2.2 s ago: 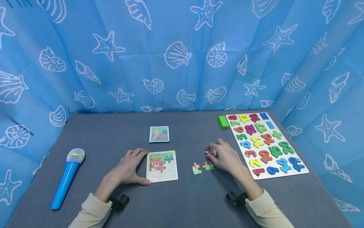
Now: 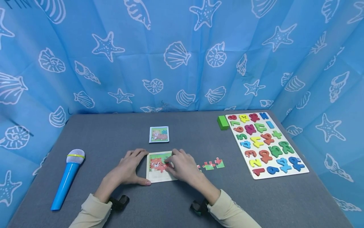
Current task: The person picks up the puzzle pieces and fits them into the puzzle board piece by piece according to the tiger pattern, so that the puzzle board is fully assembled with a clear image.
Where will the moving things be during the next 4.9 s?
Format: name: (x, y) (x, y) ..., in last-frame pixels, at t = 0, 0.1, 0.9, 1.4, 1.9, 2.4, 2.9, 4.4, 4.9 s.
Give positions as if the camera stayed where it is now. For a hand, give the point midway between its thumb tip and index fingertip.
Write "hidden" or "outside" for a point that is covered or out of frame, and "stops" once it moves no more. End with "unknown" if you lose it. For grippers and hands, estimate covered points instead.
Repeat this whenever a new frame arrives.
green and orange puzzle piece: (198, 167) (198, 167) hidden hidden (196, 168) (197, 168) (196, 168) (171, 169) (158, 172)
right hand: (168, 166) (168, 166) (171, 165) (184, 163) (195, 168) (197, 171) (195, 170) (169, 173) (156, 175)

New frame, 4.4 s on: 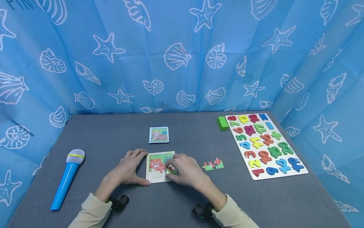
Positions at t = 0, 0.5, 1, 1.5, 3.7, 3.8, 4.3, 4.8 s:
green and orange puzzle piece: (171, 169) (157, 172) (153, 174) stops
right hand: (169, 173) (156, 176) (151, 177) (155, 176) (157, 173) (159, 171) (184, 162) (204, 164)

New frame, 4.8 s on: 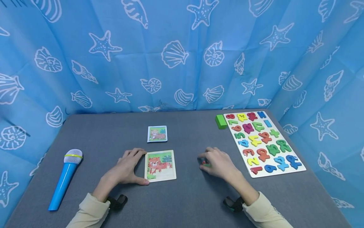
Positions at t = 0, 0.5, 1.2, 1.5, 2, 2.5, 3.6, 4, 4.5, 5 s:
green and orange puzzle piece: (205, 165) (206, 165) (204, 164) (200, 165) (191, 165) (179, 166) (160, 173) stops
right hand: (203, 163) (206, 166) (204, 165) (199, 166) (191, 166) (178, 167) (160, 176) stops

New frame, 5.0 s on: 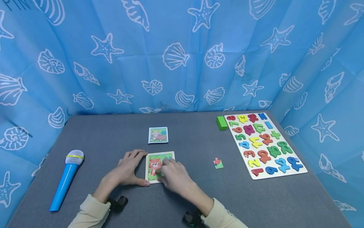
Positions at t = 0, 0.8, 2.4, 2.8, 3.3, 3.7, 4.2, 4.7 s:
green and orange corner puzzle piece: (218, 163) hidden (214, 163) (202, 162) (192, 164) (182, 169) (173, 171) (172, 174)
right hand: (160, 177) (195, 161) (213, 164) (201, 163) (191, 165) (181, 170) (172, 174) (170, 176)

